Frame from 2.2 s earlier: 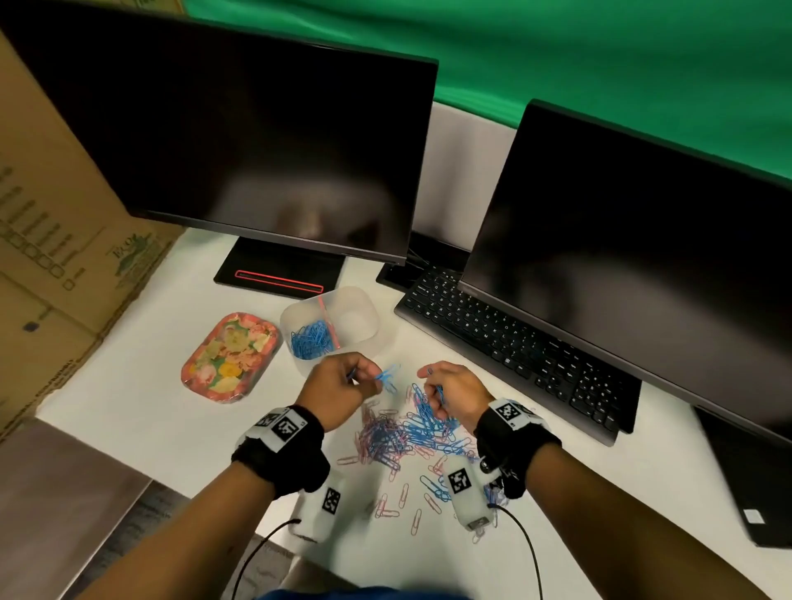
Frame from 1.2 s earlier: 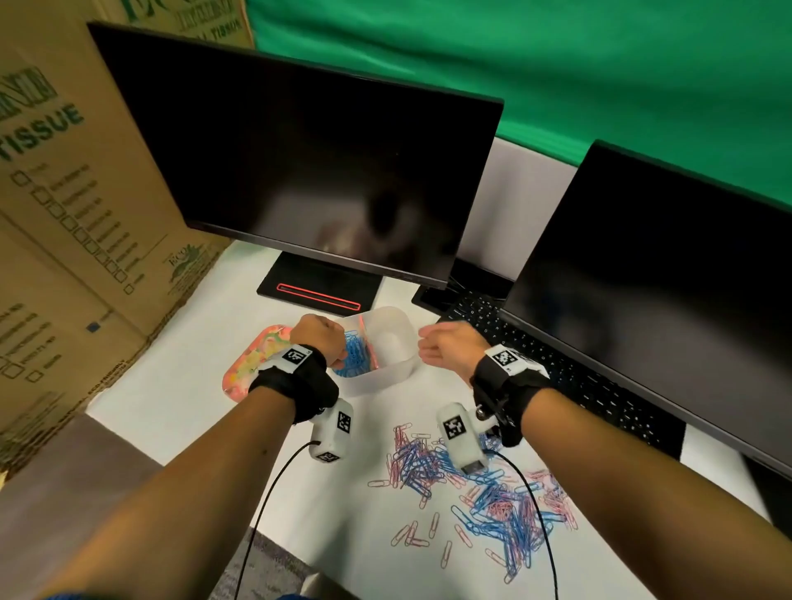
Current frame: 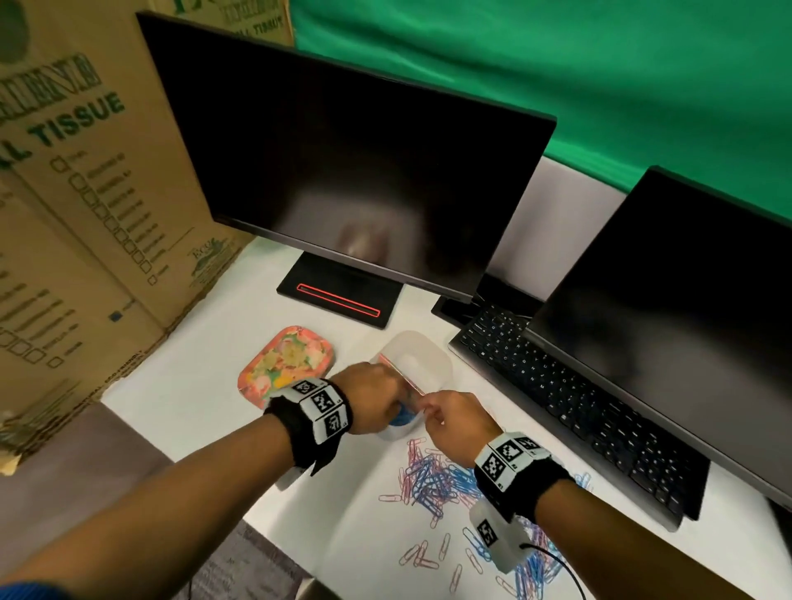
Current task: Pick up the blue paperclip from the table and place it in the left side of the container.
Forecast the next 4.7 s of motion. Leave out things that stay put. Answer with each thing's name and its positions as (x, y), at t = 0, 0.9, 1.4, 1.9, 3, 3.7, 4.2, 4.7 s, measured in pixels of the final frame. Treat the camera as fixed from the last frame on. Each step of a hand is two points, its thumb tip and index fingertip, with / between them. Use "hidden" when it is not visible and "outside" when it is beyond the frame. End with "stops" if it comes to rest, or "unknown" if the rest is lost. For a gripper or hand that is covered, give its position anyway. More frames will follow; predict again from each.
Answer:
pink paperclip: hidden hidden hidden (404, 395) hidden (444, 379) stops
left hand: (396, 407)/(410, 408) (383, 413)/(392, 403) (388, 417)/(375, 414) (376, 404)/(400, 401) (363, 354)/(363, 346) (394, 333)/(403, 321) (506, 534)/(498, 520) (461, 510)/(462, 514)
right hand: (433, 413)/(414, 405) (439, 418)/(414, 399) (436, 420)/(412, 403) (421, 397)/(417, 389) (476, 387)/(466, 390) (567, 519)/(554, 517) (544, 571)/(545, 573) (539, 562)/(531, 571)

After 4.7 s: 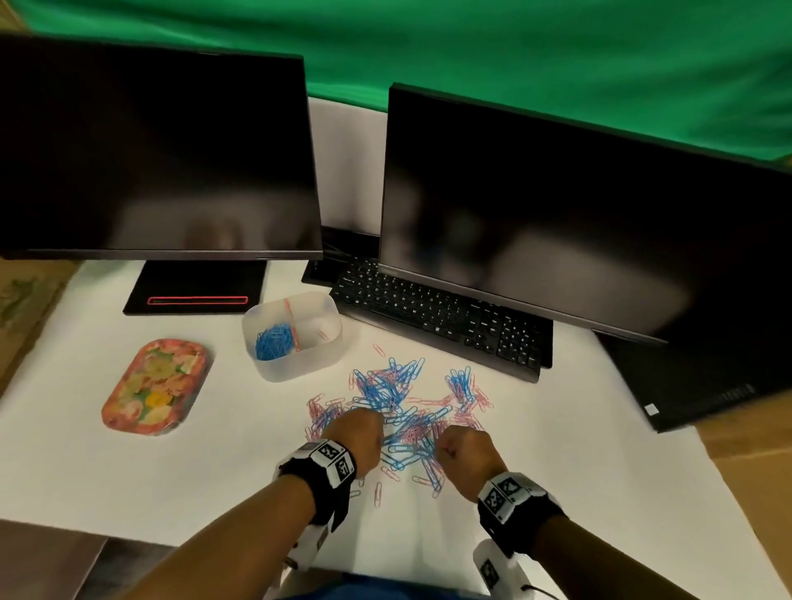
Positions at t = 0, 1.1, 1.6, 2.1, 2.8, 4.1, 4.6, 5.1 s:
bunch of blue paperclips: hidden (446, 443) (330, 395) (250, 334) hidden hidden hidden hidden
left hand: (370, 439)/(373, 442) (372, 422)/(383, 413) (318, 359)/(345, 369) (236, 295)/(256, 312) (339, 444)/(348, 441) (332, 404)/(338, 402) (341, 425)/(345, 421) (337, 422)/(344, 419)
right hand: (441, 450)/(436, 459) (439, 425)/(430, 417) (357, 356)/(341, 354) (424, 368)/(408, 365) (387, 459)/(390, 439) (395, 407)/(394, 408) (422, 407)/(422, 409) (410, 443)/(413, 449)

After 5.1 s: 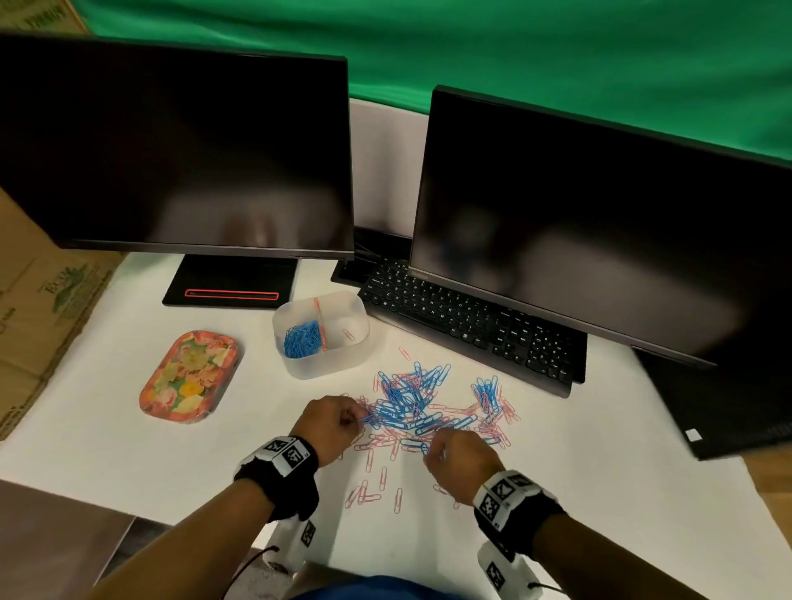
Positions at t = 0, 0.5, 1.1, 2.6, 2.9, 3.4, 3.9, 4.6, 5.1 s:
bunch of blue paperclips: hidden (339, 419) (311, 368) hidden hidden hidden hidden hidden hidden
left hand: (359, 424)/(366, 421) (345, 407)/(355, 408) (306, 347)/(308, 349) (329, 413)/(335, 406) (315, 423)/(321, 421) (327, 414)/(335, 393) (340, 405)/(345, 405) (345, 423)/(350, 420) (348, 396)/(357, 373)
right hand: (432, 450)/(434, 456) (423, 442)/(423, 448) (353, 351)/(353, 353) (389, 410)/(377, 409) (364, 414)/(344, 398) (363, 403)/(362, 404) (378, 397)/(375, 400) (390, 396)/(390, 400) (361, 393)/(362, 396)

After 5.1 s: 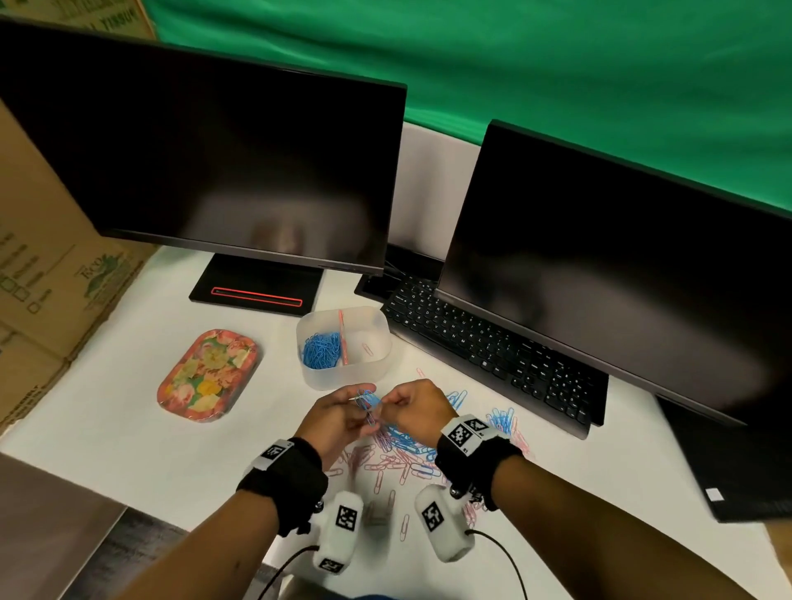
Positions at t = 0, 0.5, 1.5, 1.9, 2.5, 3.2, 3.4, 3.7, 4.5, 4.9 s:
bunch of blue paperclips: (368, 403) (321, 350) hidden hidden hidden hidden hidden hidden hidden hidden
bunch of blue paperclips: hidden hidden hidden hidden hidden (387, 411) (397, 412) (395, 408) (321, 346) hidden
left hand: (365, 414)/(375, 391) (314, 324)/(324, 329) (389, 432)/(399, 424) (396, 412)/(405, 408) (405, 432)/(409, 429) (409, 422)/(415, 408) (399, 408)/(415, 403) (390, 366)/(410, 391) (316, 305)/(320, 326) (350, 321)/(351, 320)
right hand: (378, 412)/(379, 415) (413, 388)/(410, 392) (414, 418)/(423, 412) (432, 417)/(436, 427) (419, 425)/(431, 416) (442, 422)/(442, 425) (427, 416)/(430, 420) (411, 401)/(404, 409) (461, 408)/(461, 424) (466, 423)/(464, 436)

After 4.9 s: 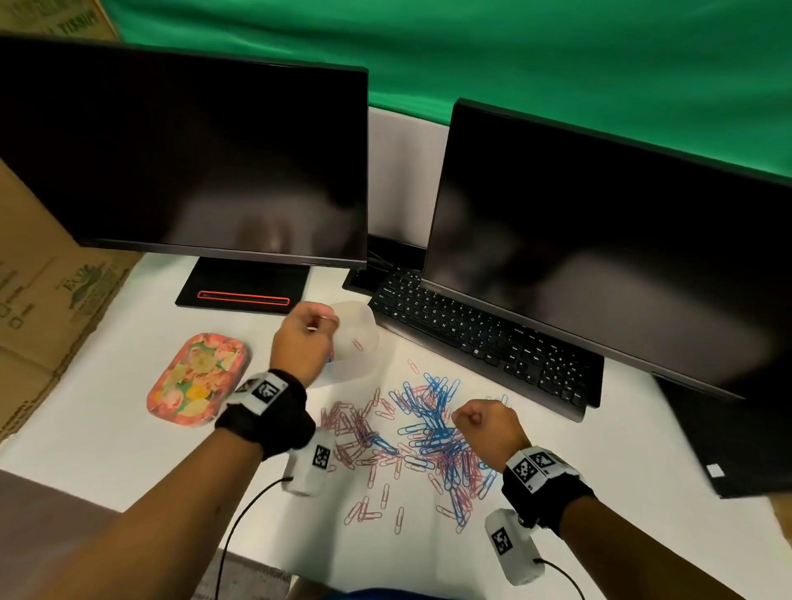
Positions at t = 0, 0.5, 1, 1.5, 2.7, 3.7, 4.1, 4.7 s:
left hand: (331, 317)/(332, 316) (352, 435)/(356, 428) (356, 435)/(364, 420) (353, 437)/(354, 435) (359, 422)/(364, 421) (358, 375)/(369, 397) (364, 393)/(364, 412) (380, 412)/(385, 411)
right hand: (457, 412)/(455, 426) (404, 441)/(400, 442) (398, 436)/(398, 437) (421, 427)/(415, 417) (403, 430)/(405, 434) (423, 389)/(409, 391) (419, 432)/(412, 423) (423, 443)/(414, 433)

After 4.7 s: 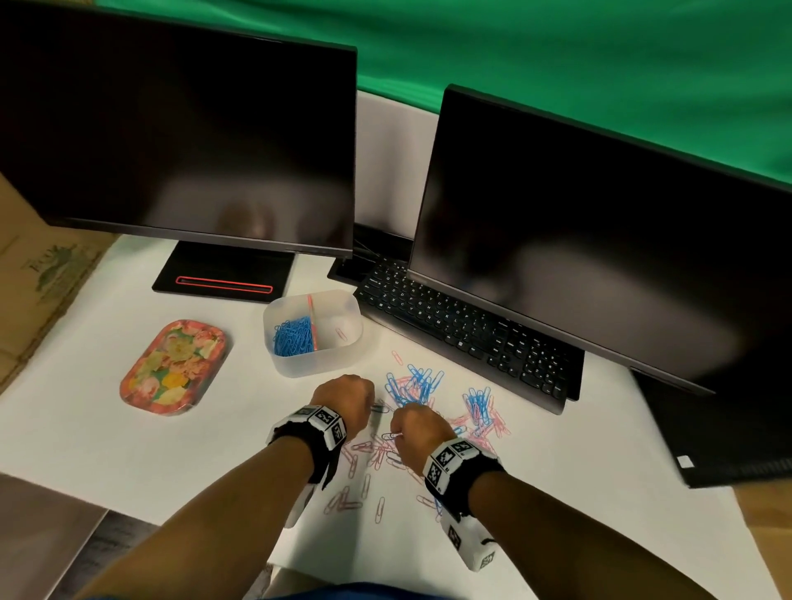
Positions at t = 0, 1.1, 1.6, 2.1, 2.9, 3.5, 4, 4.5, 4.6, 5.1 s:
bunch of blue paperclips: hidden (342, 399) (289, 352) (300, 335) hidden hidden hidden hidden hidden hidden
left hand: (364, 403)/(369, 401) (344, 380)/(357, 386) (270, 318)/(307, 337) (295, 297)/(289, 302) (388, 442)/(389, 440) (382, 434)/(395, 433) (381, 423)/(400, 416) (430, 427)/(427, 447) (442, 443)/(432, 455) (423, 456)/(423, 458)
right hand: (405, 434)/(397, 424) (357, 382)/(364, 387) (380, 361)/(381, 368) (449, 412)/(437, 423) (441, 479)/(439, 482) (467, 473)/(460, 462) (471, 455)/(461, 441) (478, 456)/(485, 462) (471, 463)/(484, 466) (487, 471)/(483, 462)

